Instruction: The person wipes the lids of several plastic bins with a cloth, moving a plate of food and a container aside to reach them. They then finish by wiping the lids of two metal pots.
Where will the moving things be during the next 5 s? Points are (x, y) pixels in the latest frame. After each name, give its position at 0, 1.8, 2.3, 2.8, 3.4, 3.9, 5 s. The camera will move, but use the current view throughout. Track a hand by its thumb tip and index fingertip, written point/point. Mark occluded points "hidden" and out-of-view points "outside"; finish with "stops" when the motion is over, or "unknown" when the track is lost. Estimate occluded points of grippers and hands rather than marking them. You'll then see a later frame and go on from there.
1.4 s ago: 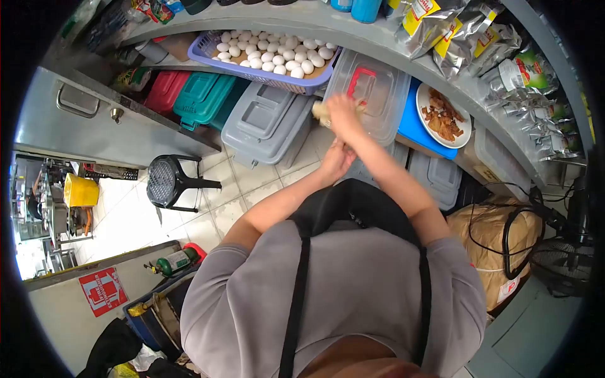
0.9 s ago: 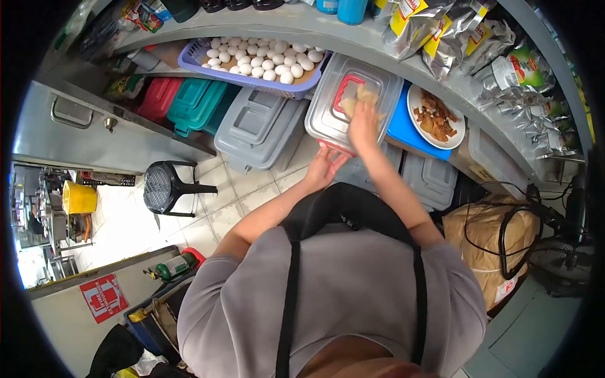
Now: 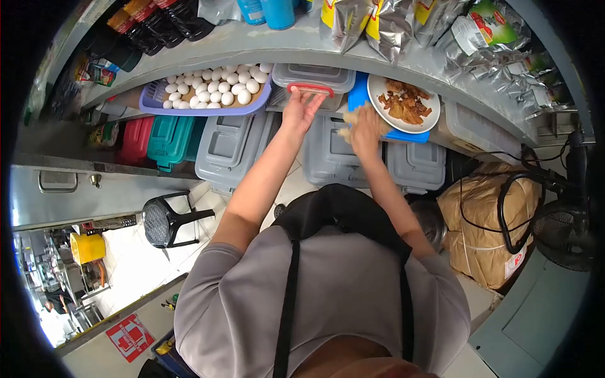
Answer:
tan cloth: (353, 124) (243, 164) (245, 162) (244, 186) (254, 156) (229, 129) (199, 152)
large gray lidded bin: (232, 149) (232, 149) (225, 150) (229, 150) (233, 168) stops
left hand: (293, 86)/(309, 84) (179, 200)/(184, 202) (195, 148)/(198, 153) (202, 156)/(197, 160) (203, 184)/(200, 188) (203, 184)/(200, 187) (177, 213)/(178, 214)
right hand: (359, 121)/(362, 103) (247, 134)/(255, 125) (242, 163)/(252, 158) (252, 180)/(255, 183) (258, 150)/(259, 148) (211, 125)/(212, 125) (199, 145)/(201, 142)

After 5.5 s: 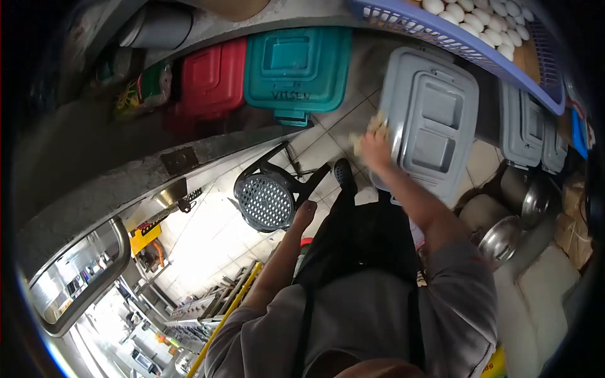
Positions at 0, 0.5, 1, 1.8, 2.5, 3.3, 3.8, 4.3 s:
tan cloth: (369, 133) (465, 87) (439, 88) (434, 109) (402, 155) (430, 148) (416, 146) (373, 170)
left hand: (314, 202)/(313, 205) (308, 205)/(305, 203) (309, 209)/(309, 207) (315, 207)/(314, 207) (317, 215)/(316, 214) (290, 215)/(291, 218) (287, 213)/(288, 215) (296, 210)/(296, 212)
right hand: (365, 137)/(367, 133) (457, 99)/(460, 100) (440, 84)/(439, 83) (429, 105)/(425, 100) (379, 160)/(377, 156) (418, 151)/(419, 148) (417, 118)/(408, 125) (371, 182)/(369, 174)

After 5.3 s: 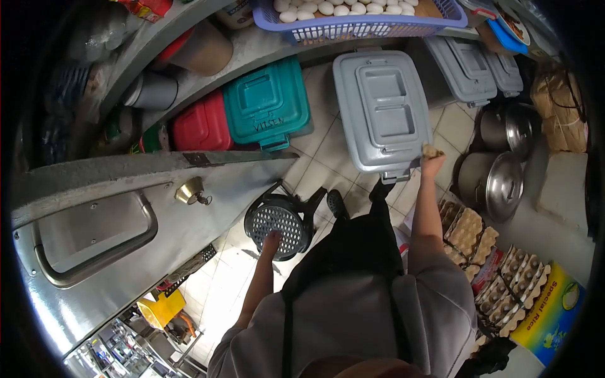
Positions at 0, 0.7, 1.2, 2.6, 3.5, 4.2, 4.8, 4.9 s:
tan cloth: (431, 152) (405, 147) (421, 135) (391, 115) (350, 102) (374, 79) (388, 79) (405, 73)
left hand: (279, 231)/(281, 233) (288, 225)/(290, 227) (300, 233)/(300, 237) (301, 226)/(303, 229) (314, 218)/(313, 220) (316, 224)/(316, 227) (315, 223)/(314, 224) (316, 228)/(314, 229)
right hand: (428, 153)/(433, 148) (405, 142)/(405, 141) (422, 138)/(424, 130) (399, 108)/(398, 102) (356, 104)/(351, 96) (374, 85)/(374, 83) (390, 69)/(384, 70) (393, 71)/(387, 69)

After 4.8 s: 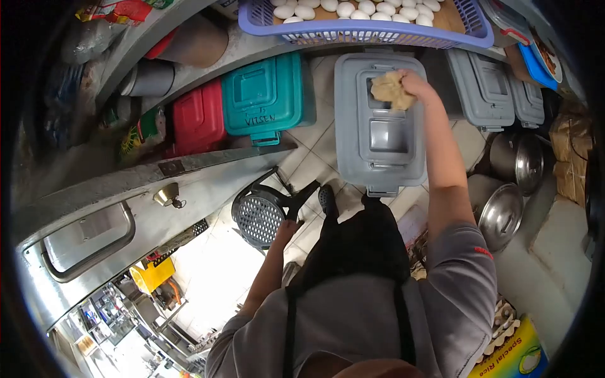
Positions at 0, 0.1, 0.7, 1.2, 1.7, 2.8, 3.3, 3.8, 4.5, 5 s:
tan cloth: (390, 90) (411, 86) (413, 99) (385, 119) (397, 125) (455, 204) (362, 194) (420, 191) (421, 187) hidden
left hand: (295, 222)/(295, 223) (296, 227)/(294, 226) (299, 223)/(300, 225) (295, 228)/(294, 226) (291, 228)/(291, 228) (286, 224)/(287, 225) (328, 173)/(330, 171) (384, 147)/(366, 126) (394, 56)/(384, 46) (402, 125)/(395, 100)
right hand: (394, 79)/(387, 78) (397, 82)/(392, 78) (397, 104)/(399, 100) (387, 128)/(386, 122) (389, 145)/(391, 139) (453, 187)/(453, 185) (362, 199)/(360, 193) (424, 188)/(419, 189) (423, 180)/(414, 178) (427, 173)/(417, 173)

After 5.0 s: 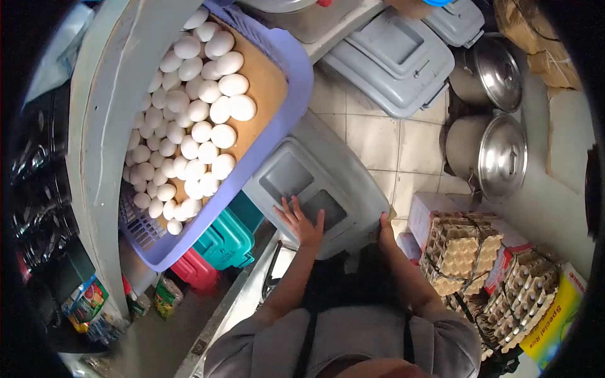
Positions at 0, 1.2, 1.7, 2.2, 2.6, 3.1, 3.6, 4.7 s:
tan cloth: hidden (287, 230) (245, 210) (254, 244) (211, 188) (241, 238) (215, 249) (233, 269)
large gray lidded bin: (314, 187) (280, 163) stops
left hand: (321, 211)/(295, 198) (273, 248)/(272, 243) (241, 260)/(242, 254) (257, 266)/(261, 256) (254, 262)/(259, 251) (283, 267)/(283, 266) (298, 279)/(298, 279) (311, 296)/(314, 295)
right hand: (385, 215)/(379, 210) (282, 228)/(281, 221) (238, 214)/(238, 213) (262, 258)/(258, 248) (208, 189)/(204, 184) (246, 236)/(231, 234) (220, 249)/(219, 246) (242, 275)/(239, 274)

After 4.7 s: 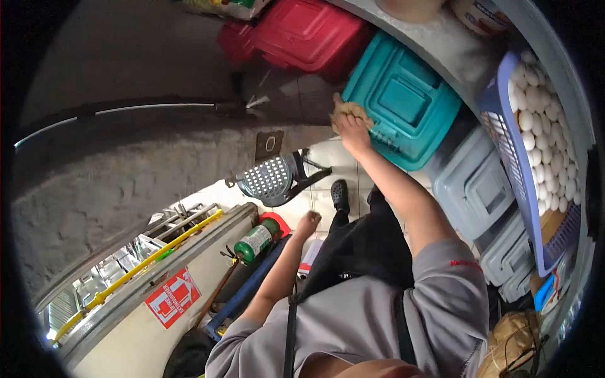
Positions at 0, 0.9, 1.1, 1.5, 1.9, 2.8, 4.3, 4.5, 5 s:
tan cloth: (348, 113) (422, 151) (409, 168) (432, 135) (426, 151) (391, 98) hidden (436, 132) (435, 137)
gray metal door: (165, 156) (165, 156) (165, 156) (165, 156) (165, 189) (163, 219) (169, 176) stops
left hand: (320, 214)/(316, 214) (291, 219)/(290, 218) (295, 224)/(293, 223) (350, 182)/(348, 169) (333, 157)/(328, 149) (275, 224)/(269, 220) (353, 135)/(367, 150) (359, 130)/(366, 151) (354, 106)/(355, 128)
right hand: (342, 128)/(340, 121) (429, 156)/(437, 142) (400, 170)/(411, 161) (427, 147)/(435, 129) (432, 158)/(437, 141) (392, 91)/(391, 88) (452, 95)/(457, 94) (427, 142)/(438, 131) (431, 122)/(432, 123)

